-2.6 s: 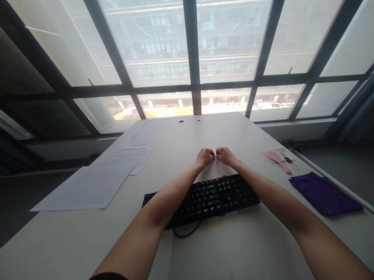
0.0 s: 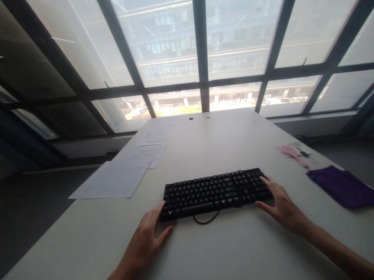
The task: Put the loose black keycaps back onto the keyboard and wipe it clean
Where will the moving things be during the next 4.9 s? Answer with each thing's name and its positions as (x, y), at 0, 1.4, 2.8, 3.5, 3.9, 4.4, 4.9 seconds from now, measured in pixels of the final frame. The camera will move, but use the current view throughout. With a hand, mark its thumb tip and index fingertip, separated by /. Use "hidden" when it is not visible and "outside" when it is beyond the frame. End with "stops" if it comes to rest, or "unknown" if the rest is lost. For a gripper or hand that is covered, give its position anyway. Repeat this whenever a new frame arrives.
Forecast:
black keyboard: (215, 192) (245, 140) stops
purple cloth: (344, 187) (346, 187) (170, 206) (185, 217) (63, 274) (130, 240) (288, 192)
left hand: (169, 223)/(166, 203) (205, 155)/(205, 148) (153, 252)/(158, 223) (158, 269)/(172, 233) outside outside/(125, 256) outside/(188, 251)
right hand: (259, 198)/(262, 178) (327, 167)/(336, 160) (157, 221)/(157, 199) (176, 228)/(171, 206) outside (128, 262)/(108, 244) (277, 191)/(274, 178)

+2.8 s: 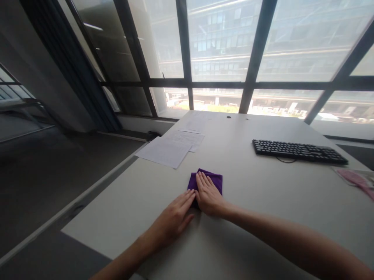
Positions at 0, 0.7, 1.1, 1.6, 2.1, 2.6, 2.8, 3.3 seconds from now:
purple cloth: (207, 185) (219, 198) (130, 201) (175, 197) (342, 219) (308, 234) (364, 251) outside
left hand: (190, 214)/(197, 194) (194, 228)/(208, 206) (108, 237)/(118, 214) (166, 231)/(169, 207) (204, 241)/(221, 226) (290, 239)/(317, 228) (321, 249)/(344, 242) (309, 217)/(317, 218)
right hand: (194, 192)/(195, 176) (209, 204)/(206, 185) (115, 221)/(113, 201) (170, 212)/(160, 193) (324, 214)/(320, 199) (286, 244)/(277, 211) (340, 249)/(329, 220) outside

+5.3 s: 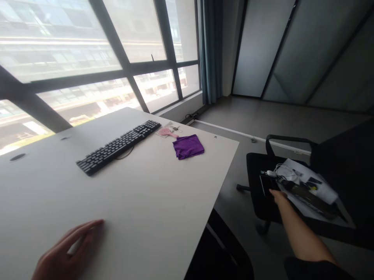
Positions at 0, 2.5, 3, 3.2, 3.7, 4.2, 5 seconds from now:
pink hairbrush: (168, 133) (168, 133) (168, 133) (168, 133) (168, 133) (168, 133) (162, 141)
white wipe: (172, 128) (172, 128) (172, 128) (172, 128) (172, 128) (172, 128) (165, 141)

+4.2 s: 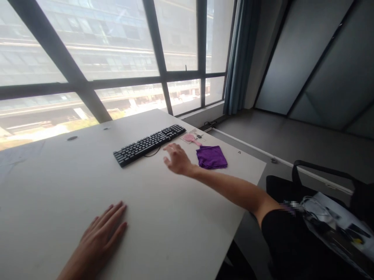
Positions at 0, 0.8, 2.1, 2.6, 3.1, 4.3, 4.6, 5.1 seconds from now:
purple cloth: (212, 157) (212, 157) (212, 157) (212, 157) (214, 161) hidden outside outside
pink hairbrush: (192, 139) (184, 146) outside outside hidden hidden hidden hidden
white wipe: (196, 136) (188, 146) outside (122, 221) (141, 223) stops
black keycap puller: (199, 136) hidden outside outside outside hidden hidden hidden
left hand: (120, 224)/(126, 206) (124, 227)/(127, 209) outside outside outside unknown
right hand: (166, 157)/(164, 149) (183, 148)/(183, 140) outside (135, 202)/(139, 203) (212, 152)/(213, 151) outside outside unknown

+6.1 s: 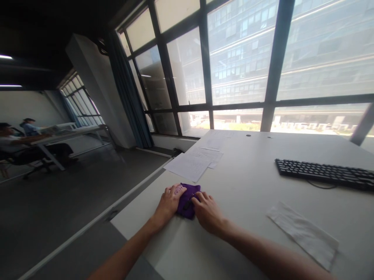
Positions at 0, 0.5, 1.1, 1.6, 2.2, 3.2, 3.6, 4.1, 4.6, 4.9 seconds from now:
black keyboard: (327, 173) (327, 173) (331, 168) (325, 165) (278, 180) (275, 185) (286, 212) (294, 218) (298, 220) (297, 221)
purple cloth: (188, 201) (181, 193) stops
pink hairbrush: (177, 191) (172, 185) (174, 189) stops
white wipe: (304, 233) (304, 233) (304, 233) (304, 233) (304, 233) (346, 240) (367, 244) (277, 197) (243, 193) (247, 196)
left hand: (179, 195)/(186, 189) (181, 188)/(185, 179) (270, 164)/(266, 160) (276, 161)/(270, 159) (232, 172)/(228, 169) (232, 178)/(227, 172) (235, 202)/(226, 186) (231, 190)/(222, 178) (234, 193)/(228, 180) (234, 195)/(231, 183)
right hand: (196, 209)/(191, 205) (201, 201)/(199, 191) outside outside (347, 202)/(346, 199) unknown

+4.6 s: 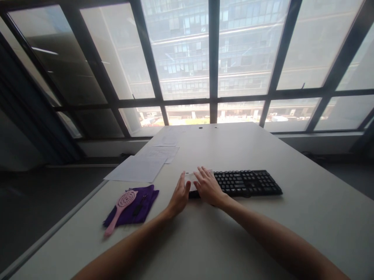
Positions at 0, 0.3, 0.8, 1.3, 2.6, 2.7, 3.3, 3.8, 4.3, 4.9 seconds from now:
white wipe: (198, 179) (201, 180) (205, 180) (206, 180) (205, 183) stops
left hand: (190, 181)/(185, 173) (191, 184)/(188, 175) (195, 186)/(195, 177) (193, 188)/(194, 177) (194, 194)/(196, 181) (194, 195)/(196, 182) (194, 199)/(197, 184) (195, 200)/(198, 183) (194, 194)/(198, 182) (195, 193)/(198, 182)
right hand: (196, 181)/(195, 172) (194, 188)/(194, 177) (196, 187)/(194, 176) (195, 187)/(195, 176) (195, 192)/(195, 180) stops

